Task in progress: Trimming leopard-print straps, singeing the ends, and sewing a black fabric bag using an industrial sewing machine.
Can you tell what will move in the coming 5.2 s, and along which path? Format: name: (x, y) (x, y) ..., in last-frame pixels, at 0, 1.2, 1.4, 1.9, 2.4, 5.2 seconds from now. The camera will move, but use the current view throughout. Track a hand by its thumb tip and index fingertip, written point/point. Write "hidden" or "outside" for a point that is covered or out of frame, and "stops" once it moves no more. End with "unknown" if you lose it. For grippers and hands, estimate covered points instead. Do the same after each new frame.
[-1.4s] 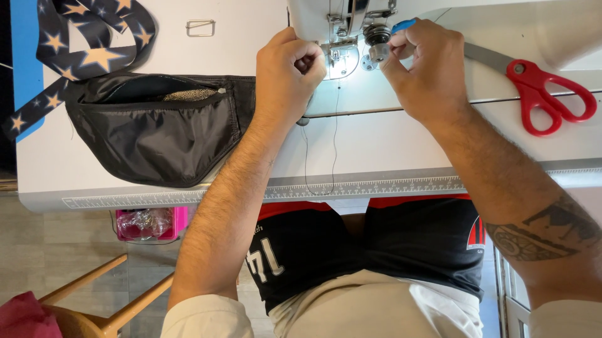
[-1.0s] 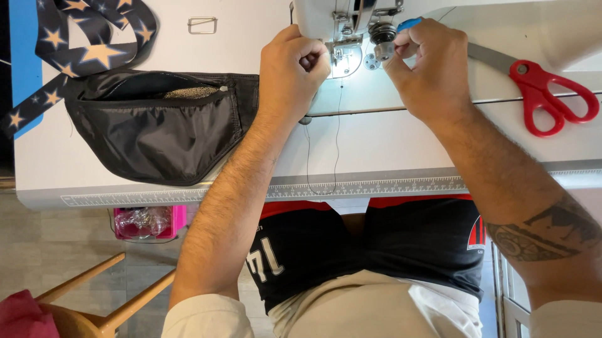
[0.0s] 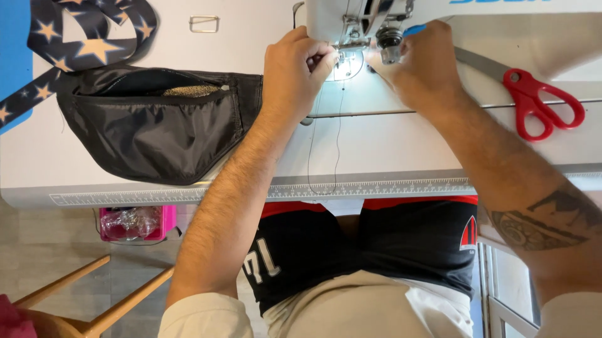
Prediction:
black fabric bag with star-print strap: (158, 123) (158, 123) (158, 123) (157, 119) (222, 113) (235, 103)
black sewing thread: (339, 139) (452, 35) stops
left hand: (333, 58)/(332, 64) (309, 66)/(311, 26) (301, 65)/outside (234, 107)/(225, 72) (294, 63)/(287, 61) (331, 73)/(314, 54)
right hand: (369, 59)/(401, 64) (410, 298)/(411, 296) (399, 279)/(379, 252) (380, 106)/(387, 73) (352, 140)/(345, 116) (391, 93)/(406, 72)

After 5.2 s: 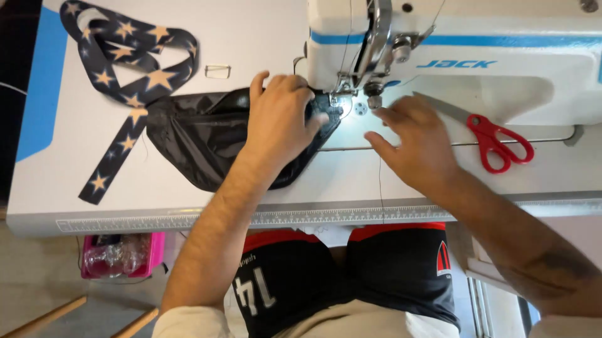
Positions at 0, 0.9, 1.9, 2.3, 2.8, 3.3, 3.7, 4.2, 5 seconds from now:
black fabric bag with star-print strap: (237, 137) (235, 135) (240, 132) (239, 132) (238, 124) (238, 118) (237, 116) (235, 110) (234, 101)
left hand: (322, 114)/(308, 99) (322, 139)/(315, 98) (331, 132)/(318, 99) (331, 129)/(318, 95) (329, 128)/(319, 92) (328, 125)/(318, 89) (328, 123)/(319, 90) (326, 119)/(318, 90) (324, 112)/(316, 90)
right hand: (373, 131)/(385, 114) (371, 135)/(377, 126) (364, 141)/(371, 108) stops

